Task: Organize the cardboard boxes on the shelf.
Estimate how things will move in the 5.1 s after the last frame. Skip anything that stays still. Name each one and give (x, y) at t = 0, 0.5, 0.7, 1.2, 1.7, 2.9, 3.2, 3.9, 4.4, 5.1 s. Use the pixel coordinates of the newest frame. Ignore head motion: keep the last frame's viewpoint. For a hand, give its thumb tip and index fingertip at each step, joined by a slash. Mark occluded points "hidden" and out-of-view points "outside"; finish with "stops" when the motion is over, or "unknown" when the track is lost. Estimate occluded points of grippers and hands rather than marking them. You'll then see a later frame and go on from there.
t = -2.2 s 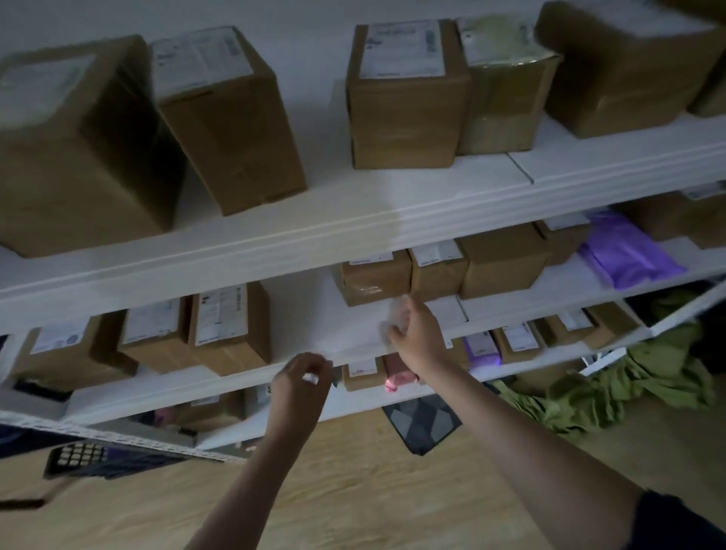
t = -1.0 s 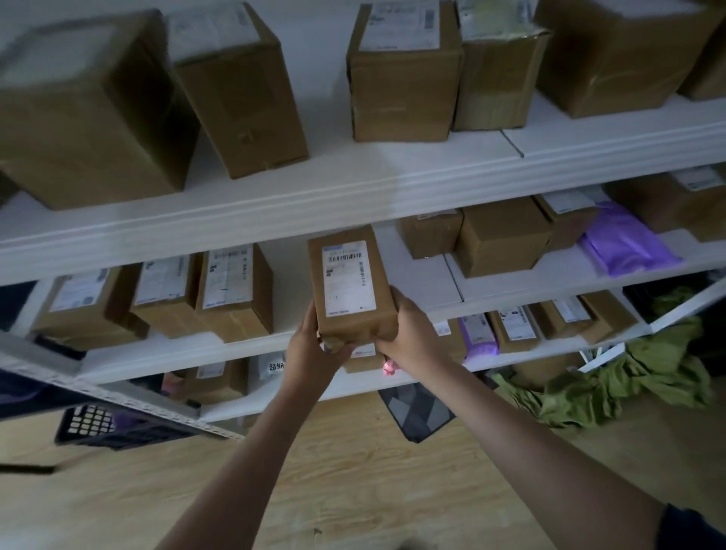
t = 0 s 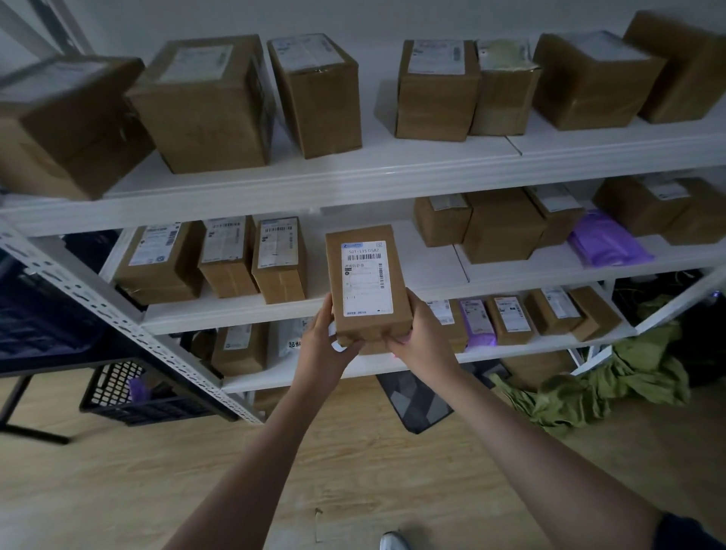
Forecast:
medium cardboard box with white label: (368, 284) (352, 255) (347, 251) (338, 253) stops
small taped cardboard box with white label: (441, 219) (441, 219) (441, 219) (441, 219) (441, 219) (444, 237) (447, 250) (453, 262) (434, 257) (407, 245)
left hand: (363, 345)/(340, 288) (345, 297)/(333, 279) (338, 286)/(327, 274) (331, 321)/(309, 299) (391, 297)/(388, 279) (446, 261)/(427, 242) (448, 296)/(427, 267) (454, 315)/(431, 281) (431, 303)/(411, 272) (400, 275)/(388, 259)
right hand: (374, 334)/(391, 290) (360, 294)/(367, 261) (358, 281)/(362, 251) (367, 296)/(371, 261) (435, 280)/(446, 250) (445, 256)/(450, 234) (451, 286)/(463, 259) (457, 315)/(474, 280) (443, 293)/(452, 263) (429, 260)/(430, 243)

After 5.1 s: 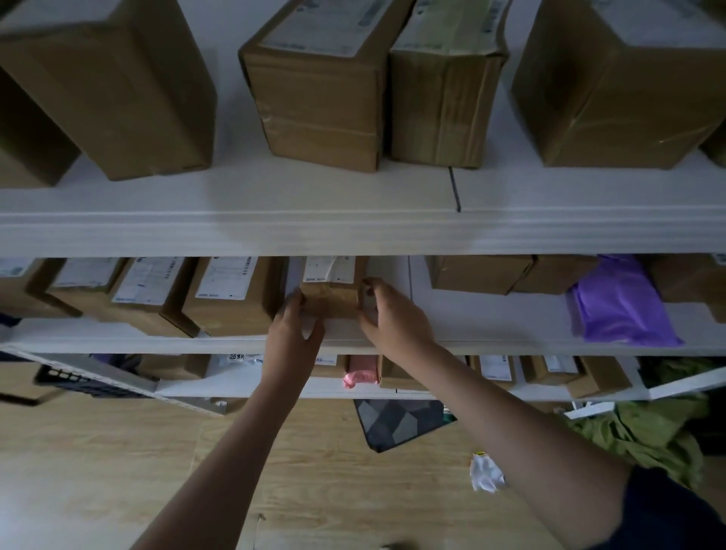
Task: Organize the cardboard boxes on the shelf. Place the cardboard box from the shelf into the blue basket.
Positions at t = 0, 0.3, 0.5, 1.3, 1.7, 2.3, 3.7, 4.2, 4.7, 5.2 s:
cardboard box with handwritten sticker: (478, 273) (478, 273) (478, 273) (478, 273) (482, 271) (480, 296) (449, 302) (486, 414) (471, 496) outside
left hand: (320, 323)/(308, 300) (346, 373)/(342, 348) (381, 389)/(381, 360) (446, 310)/(429, 274) (455, 315)/(433, 280) (456, 336)/(443, 287) (442, 345)/(411, 282) (466, 485)/(455, 404) outside/(417, 467) outside
right hand: (358, 310)/(367, 284) (405, 337)/(415, 310) (452, 354)/(465, 328) (499, 306)/(522, 273) (498, 312)/(524, 280) (490, 353)/(497, 332) (442, 339)/(465, 285) (463, 480)/(504, 404) outside/(490, 475) outside

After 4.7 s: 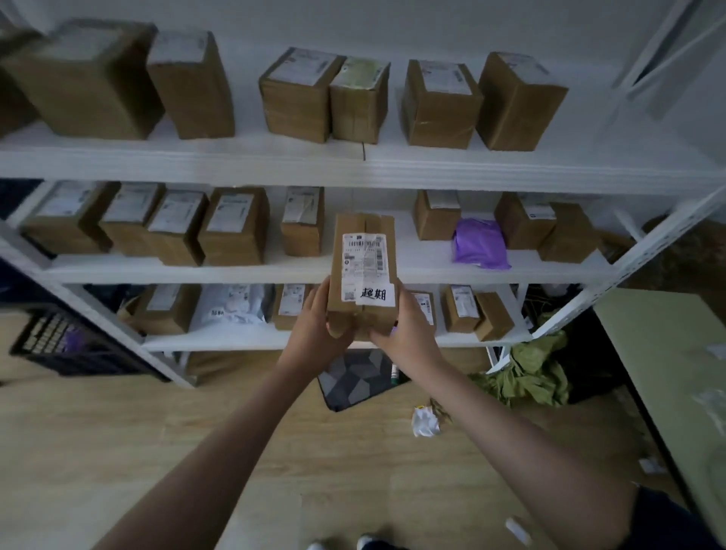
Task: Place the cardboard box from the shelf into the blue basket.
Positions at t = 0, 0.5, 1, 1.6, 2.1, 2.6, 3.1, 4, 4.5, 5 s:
cardboard box with handwritten sticker: (364, 272) (258, 298) (90, 355) outside outside outside outside outside (13, 228) (15, 230)
left hand: (361, 327)/(344, 275) (268, 374)/(225, 318) (53, 449)/outside outside outside outside outside outside outside outside
right hand: (361, 327)/(379, 282) (265, 374)/(276, 303) (80, 434)/(82, 354) outside outside outside outside outside outside outside

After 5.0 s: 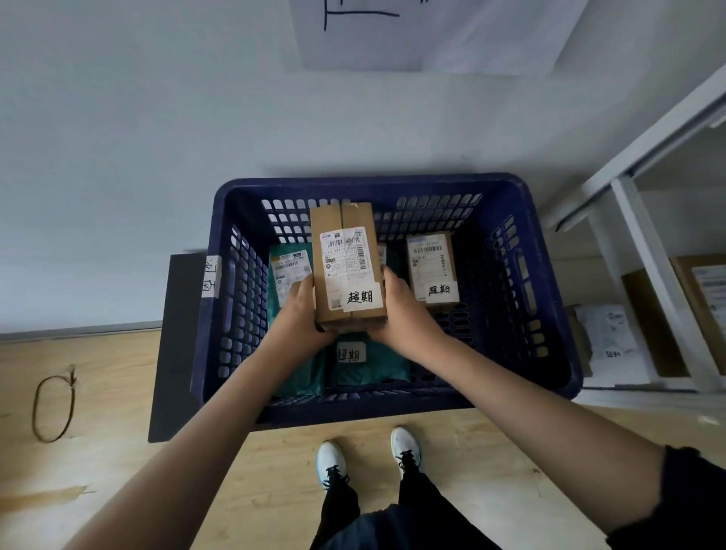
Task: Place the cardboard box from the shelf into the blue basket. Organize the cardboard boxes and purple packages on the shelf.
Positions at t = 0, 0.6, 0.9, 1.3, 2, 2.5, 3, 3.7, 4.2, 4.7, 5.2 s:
cardboard box with handwritten sticker: (347, 266) (332, 256) (321, 257) (315, 250) (315, 250) (315, 250) hidden hidden hidden hidden hidden
left hand: (341, 328)/(320, 275) (333, 352)/(307, 284) (353, 393)/(325, 324) (408, 463)/(376, 388) (671, 546)/(692, 464) outside outside outside outside outside outside
right hand: (363, 333)/(372, 266) (374, 351)/(412, 277) (383, 399)/(418, 316) (433, 454)/(465, 372) outside outside outside outside outside outside outside

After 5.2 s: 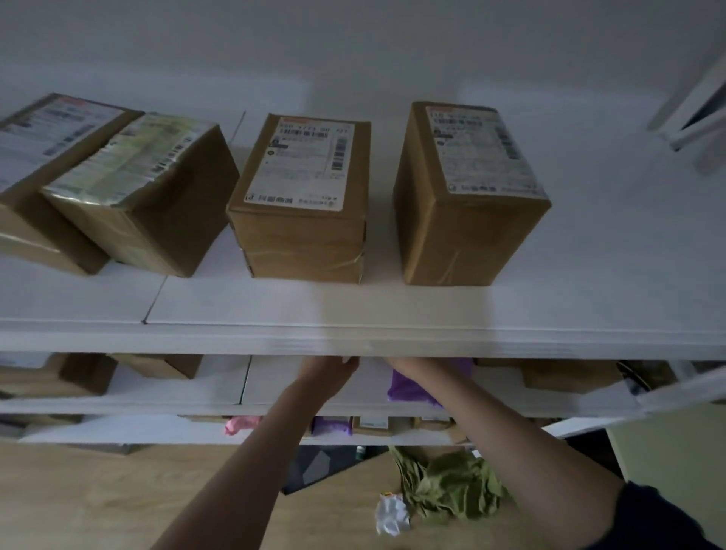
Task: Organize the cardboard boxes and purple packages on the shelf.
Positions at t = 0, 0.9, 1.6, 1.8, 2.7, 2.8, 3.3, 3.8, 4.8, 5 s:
small narrow cardboard box with white label: (348, 361) (292, 463) (272, 471) (269, 408) (240, 353) stops
purple plastic mailer package: (425, 382) (425, 382) (425, 382) (425, 382) (425, 382) (425, 382) (425, 382) (435, 370) (390, 388) (367, 379)
left hand: (356, 363)/(357, 357) (271, 536)/(267, 461) (258, 532)/(257, 462) (267, 471)/(258, 415) (245, 421)/(214, 392) (256, 436)/(234, 407) (361, 430)/(361, 398) (406, 391)/(401, 367) (375, 400)/(390, 343) (344, 401)/(354, 350)
right hand: (371, 364)/(386, 372) (292, 540)/(318, 466) (272, 534)/(297, 463) (271, 463)/(288, 410) (269, 394)/(286, 349) (289, 405)/(308, 356) (453, 416)/(463, 398) (463, 390)/(476, 384) (416, 421)/(415, 404) (384, 435)/(379, 407)

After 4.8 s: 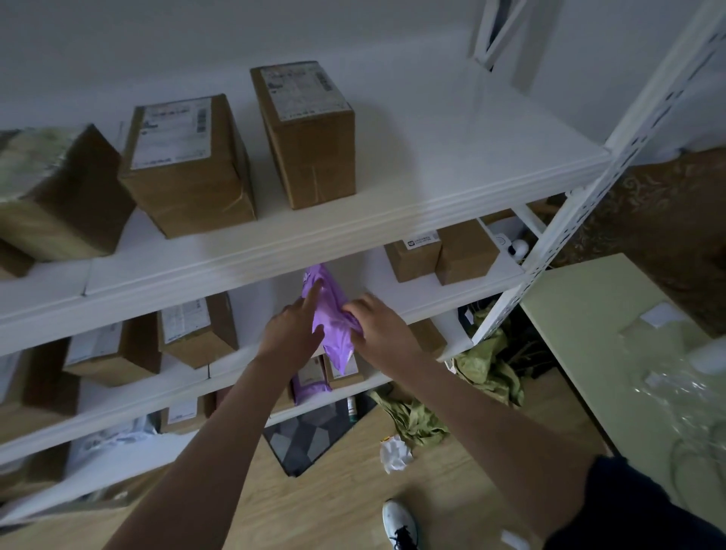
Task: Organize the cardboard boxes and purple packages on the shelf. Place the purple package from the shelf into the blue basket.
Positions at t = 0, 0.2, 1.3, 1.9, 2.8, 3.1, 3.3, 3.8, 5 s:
purple plastic mailer package: (329, 315) (308, 315) (301, 328) (308, 319) (251, 387) (144, 462) (17, 545) outside outside
left hand: (319, 327)/(316, 278) (292, 335)/(287, 293) (267, 342)/(270, 328) (269, 315)/(268, 311) (206, 413)/(202, 378) (86, 519)/(86, 483) outside outside outside
right hand: (350, 326)/(347, 314) (330, 346)/(319, 326) (331, 348)/(335, 317) (319, 285)/(328, 291) (273, 390)/(275, 380) (159, 463)/(166, 443) (28, 546)/(44, 517) outside outside

